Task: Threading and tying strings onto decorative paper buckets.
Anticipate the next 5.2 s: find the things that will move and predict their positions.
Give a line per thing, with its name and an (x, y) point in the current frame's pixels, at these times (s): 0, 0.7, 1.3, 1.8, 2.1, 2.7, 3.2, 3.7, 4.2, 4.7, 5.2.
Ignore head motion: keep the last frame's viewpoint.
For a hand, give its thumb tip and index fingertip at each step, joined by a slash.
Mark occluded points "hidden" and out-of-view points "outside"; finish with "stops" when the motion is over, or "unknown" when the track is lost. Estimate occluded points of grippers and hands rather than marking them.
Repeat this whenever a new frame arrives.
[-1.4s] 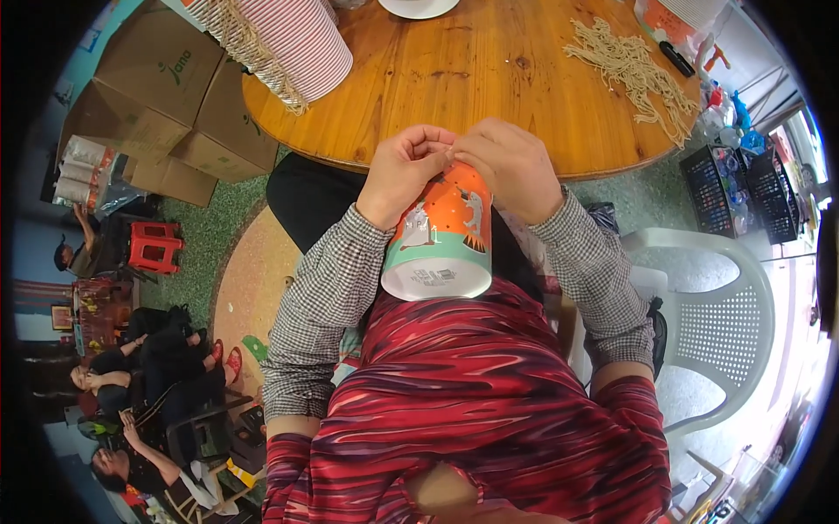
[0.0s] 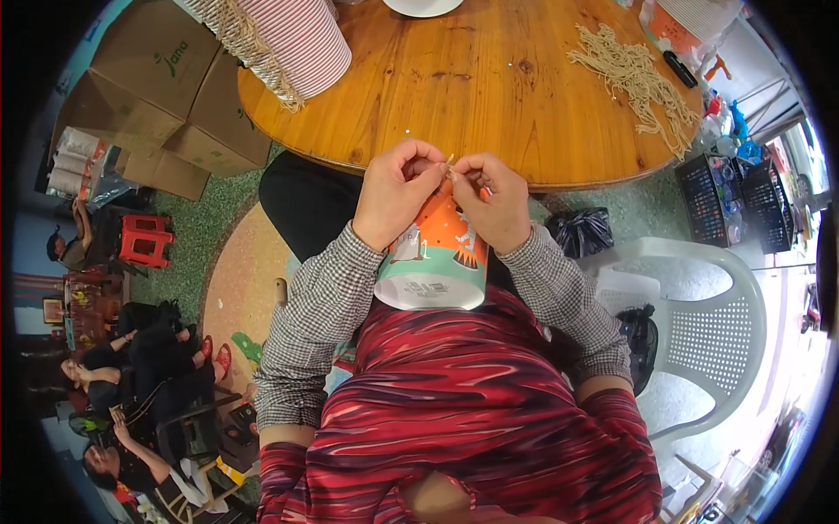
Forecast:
orange circus-print paper bucket: (435, 246) (431, 252) (425, 248) (424, 249) (423, 250) (419, 251) (417, 253) (418, 255) (420, 273) (443, 277) (430, 278)
tan twine string: (451, 164) (448, 173) (448, 174) (439, 174) (434, 175) (430, 178) (426, 180) (422, 187) (437, 197) (467, 225) (436, 211)
left hand: (445, 168)/(443, 161) (442, 176)/(442, 171) (435, 166)/(443, 170) (431, 177)/(435, 176) (427, 179)/(431, 179) (413, 184)/(413, 177) (416, 181)/(415, 179) (405, 177)/(412, 162) (432, 210)/(428, 195) (434, 245)/(424, 243) (422, 223)/(420, 218)
right hand: (457, 177)/(459, 169) (457, 176)/(458, 167) (450, 178)/(448, 163) (449, 176)/(446, 168) (446, 175)/(443, 167) (450, 172)/(451, 167) (439, 179)/(441, 175) (448, 189)/(451, 186) (449, 204)/(457, 191) (474, 174)/(478, 172) (450, 197)/(442, 189)

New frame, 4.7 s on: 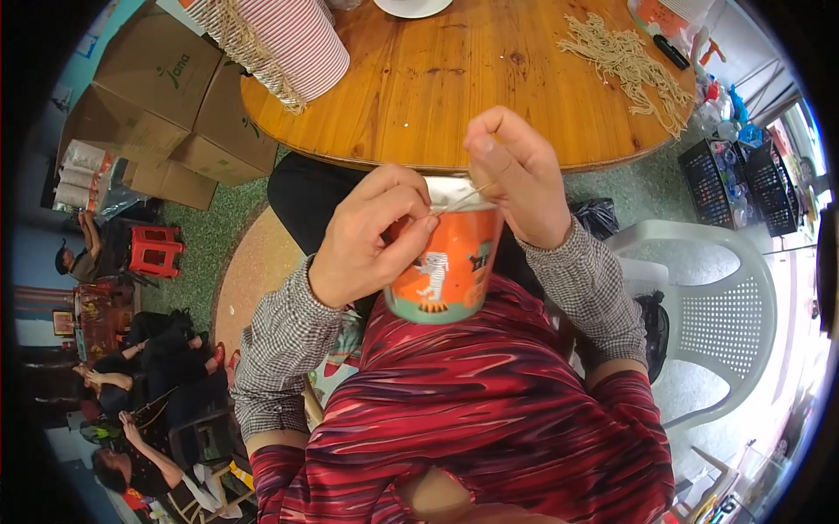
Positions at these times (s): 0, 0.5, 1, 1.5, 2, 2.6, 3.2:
orange circus-print paper bucket: (440, 252) (428, 252) (435, 261) (414, 261) (421, 239) (439, 97) hidden
tan twine string: (461, 200) (430, 187) (459, 202) (475, 215) (469, 258) hidden hidden
left hand: (431, 223)/(421, 221) (417, 200)/(415, 196) (433, 256)/(431, 252) (421, 281)/(420, 275) (412, 285)/(413, 278) (390, 242)/(362, 220) (410, 210)/(412, 198)
right hand: (463, 150)/(468, 150) (441, 171)/(435, 166) (461, 143)/(454, 131) (483, 157)/(476, 137) (513, 266)/(507, 240) (537, 157)/(535, 159) unknown

